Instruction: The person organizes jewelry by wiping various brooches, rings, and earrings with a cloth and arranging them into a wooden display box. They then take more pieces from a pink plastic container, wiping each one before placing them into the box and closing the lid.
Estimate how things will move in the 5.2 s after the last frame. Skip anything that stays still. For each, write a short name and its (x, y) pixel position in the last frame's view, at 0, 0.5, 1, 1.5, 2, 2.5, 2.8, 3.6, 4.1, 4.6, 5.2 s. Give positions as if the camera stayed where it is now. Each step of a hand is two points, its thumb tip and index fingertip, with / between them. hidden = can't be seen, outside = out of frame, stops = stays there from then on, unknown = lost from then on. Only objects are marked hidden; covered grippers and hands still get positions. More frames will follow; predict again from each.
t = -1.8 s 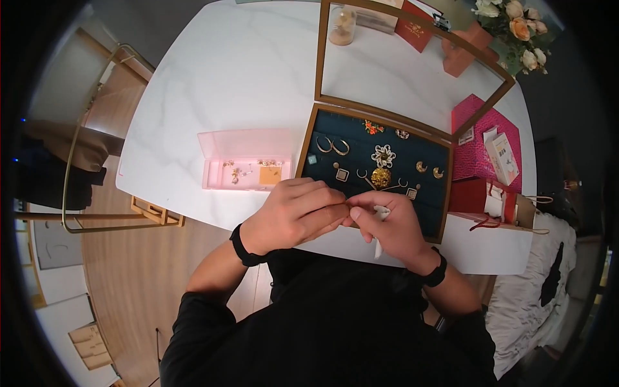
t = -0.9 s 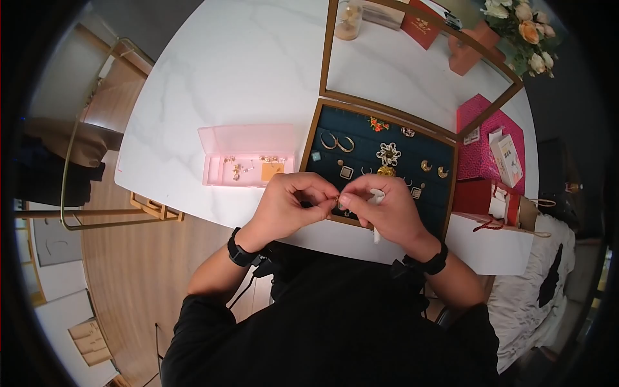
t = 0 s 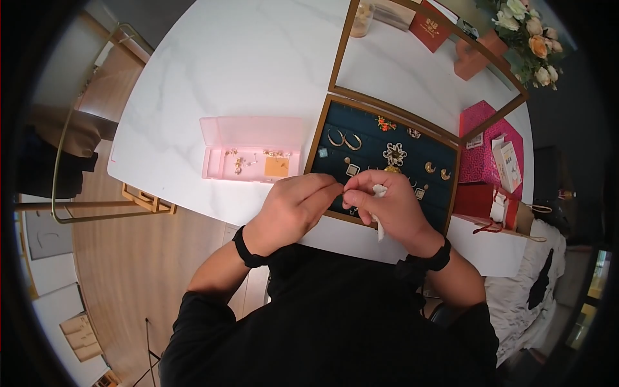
white cleaning cloth: (378, 193) (379, 197) (380, 190) (384, 190) (387, 190) (383, 187) (384, 185) (380, 164) hidden hidden hidden
teal square stud earring: (345, 194) (345, 186) (346, 189) (350, 183) (354, 182) (350, 181) (350, 180) (353, 157) (344, 153) (339, 153) (337, 154)
left hand: (332, 194)/(337, 187) (331, 191)/(334, 184) (325, 191)/(334, 185) (332, 188)/(332, 184) (337, 188)/(335, 185) (335, 186)/(334, 184) (337, 187)/(334, 187) (323, 176)/(321, 168) (318, 180)/(314, 174) (313, 183)/(308, 177) (308, 184)/(303, 179)
right hand: (346, 195)/(343, 193) (343, 200)/(344, 178) (343, 199)/(345, 187) (349, 193)/(351, 176) (352, 190)/(350, 175) (352, 185)/(345, 179) (350, 188)/(345, 178) (352, 165)/(351, 153) (348, 161)/(348, 152) (344, 160)/(344, 151) (341, 157)/(346, 154)

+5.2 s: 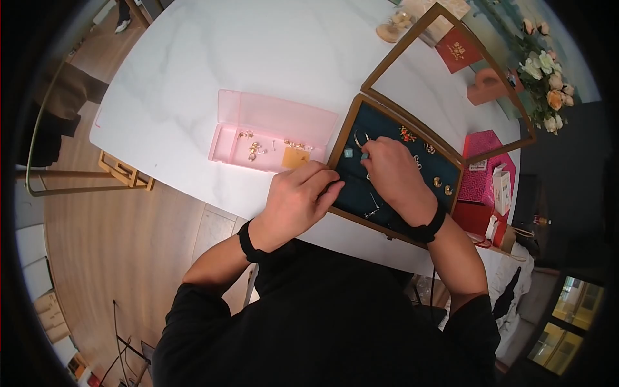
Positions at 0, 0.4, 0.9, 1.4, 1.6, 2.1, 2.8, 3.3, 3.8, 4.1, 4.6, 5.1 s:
white cleaning cloth: hidden hidden hidden hidden hidden hidden (419, 177) (406, 192) hidden hidden hidden hidden
teal square stud earring: (365, 157) (363, 161) (364, 163) (361, 167) (362, 167) (379, 174) stops
teal square stud earring: (348, 153) (348, 153) (348, 153) (348, 153) (348, 153) (363, 151) (386, 148) (376, 154) hidden hidden hidden hidden
left hand: (337, 184)/(333, 178) (336, 184)/(333, 180) (338, 185)/(336, 182) (345, 183)/(343, 179) (348, 175)/(349, 166) (354, 168)/(362, 156) (386, 143)/(384, 143) (369, 149)/(368, 147) (362, 147)/(363, 140) stops
right hand: (366, 160)/(371, 158) (364, 165)/(368, 161) (363, 168)/(372, 172) (361, 172)/(368, 171) (361, 172)/(367, 167) (412, 205)/(416, 197) (401, 173)/(401, 164) (384, 156)/(379, 156) (374, 149)/(372, 149) (376, 148)/(374, 149) (371, 150)/(369, 153) (367, 157)/(368, 153)

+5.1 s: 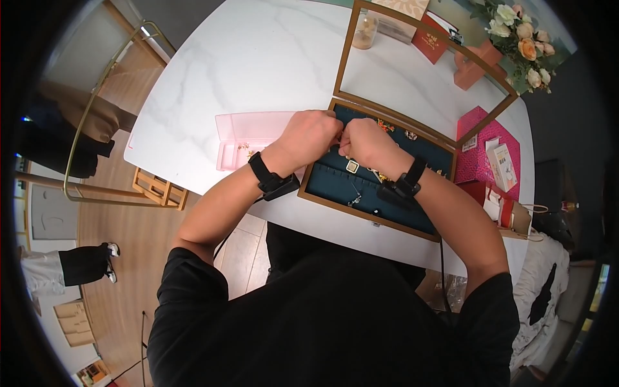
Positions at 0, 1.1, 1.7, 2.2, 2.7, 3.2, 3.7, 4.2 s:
white cleaning cloth: hidden (372, 170) (373, 173) (373, 173) (378, 177) (385, 183) (414, 223) (403, 195)
silver dangling earring: (356, 198) (356, 198) (356, 198) (356, 198) (356, 198) (356, 198) (354, 201) (391, 202)
left hand: (334, 140)/(333, 137) (334, 146)/(335, 141) (343, 155)/(341, 148) (337, 154)/(336, 151) (338, 154)/(338, 151) (345, 166)/(349, 161) (353, 196)/(358, 192) (382, 190)/(386, 186)
right hand: (345, 151)/(346, 148) (344, 149)/(346, 152) (349, 150)/(352, 153) (352, 151)/(354, 149) (355, 147)/(357, 145) (365, 154)/(367, 153) (416, 225)/(409, 213) (411, 206)/(417, 198)

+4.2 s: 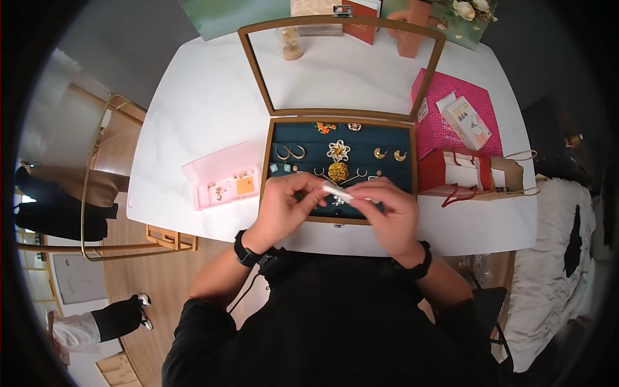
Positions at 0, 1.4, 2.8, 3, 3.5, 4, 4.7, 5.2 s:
white cleaning cloth: (338, 193) (340, 185) (350, 203) (350, 208) (355, 188) (365, 175) (356, 184) (367, 191)
silver dangling earring: (337, 201) hidden (345, 219) (345, 221) (351, 200) (354, 189) (346, 188) (341, 188)
left hand: (321, 192)/(324, 188) (332, 186)/(334, 182) (344, 207)/(346, 205) (345, 209)/(346, 208) (350, 212)/(344, 193) (344, 199)/(340, 195) (344, 198)/(342, 192) (326, 193)/(326, 186)
right hand: (352, 201)/(352, 191) (347, 197)/(348, 191) (356, 208)/(351, 199) (350, 213)/(347, 204) (365, 189)/(360, 186) (366, 186)/(366, 178) (357, 181)/(359, 175) (377, 187)/(374, 181)

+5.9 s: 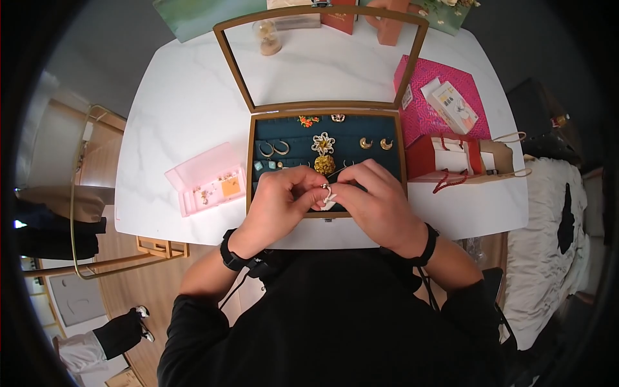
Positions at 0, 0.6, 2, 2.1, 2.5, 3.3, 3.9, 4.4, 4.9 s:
white cleaning cloth: (329, 200) (350, 189) (382, 209) (386, 212) (382, 210) stops
silver dangling earring: (326, 189) (323, 187) (356, 188) (361, 190) (355, 193) (354, 194) (351, 203) (347, 208) (346, 205)
left hand: (322, 191)/(322, 186) (314, 189)/(314, 185) (342, 197)/(342, 191) (346, 203)/(344, 192) (343, 206)/(337, 185) (347, 209)/(345, 193) (341, 203)/(347, 199) (332, 206)/(340, 203) (331, 207)/(339, 202)
right hand: (344, 198)/(339, 191) (363, 194)/(358, 189) (358, 198)/(364, 188) (361, 199)/(368, 190) (360, 200)/(367, 192) (360, 197)/(365, 193) (358, 201)/(359, 197) (358, 208)/(360, 204) (358, 208)/(362, 207)

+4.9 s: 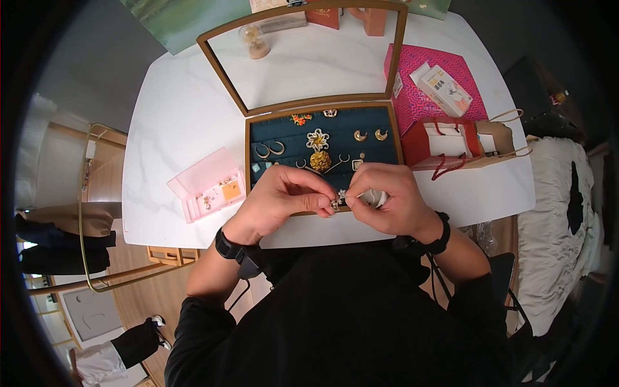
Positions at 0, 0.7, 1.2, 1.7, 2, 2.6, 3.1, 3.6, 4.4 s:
white cleaning cloth: (374, 198) (373, 196) (377, 187) (392, 190) (393, 186) (396, 203) (395, 204) (394, 202) hidden
silver dangling earring: (339, 198) (338, 189) (343, 179) (372, 178) (382, 154) (381, 147) stops
left hand: (324, 202)/(332, 196) (323, 193)/(329, 179) (332, 183)/(337, 176) (367, 180)/(372, 173) (378, 157)/(379, 155) (374, 148)/(377, 143) (377, 144)/(380, 138) (376, 147)/(380, 140) (373, 142)/(377, 137)
right hand: (351, 200)/(355, 199) (351, 194)/(352, 192) (352, 189)/(357, 170) (371, 187)/(372, 181) (375, 180)/(369, 176) (378, 203)/(373, 200) (380, 204)/(374, 200) (380, 201)/(375, 198) (389, 179)/(388, 159)

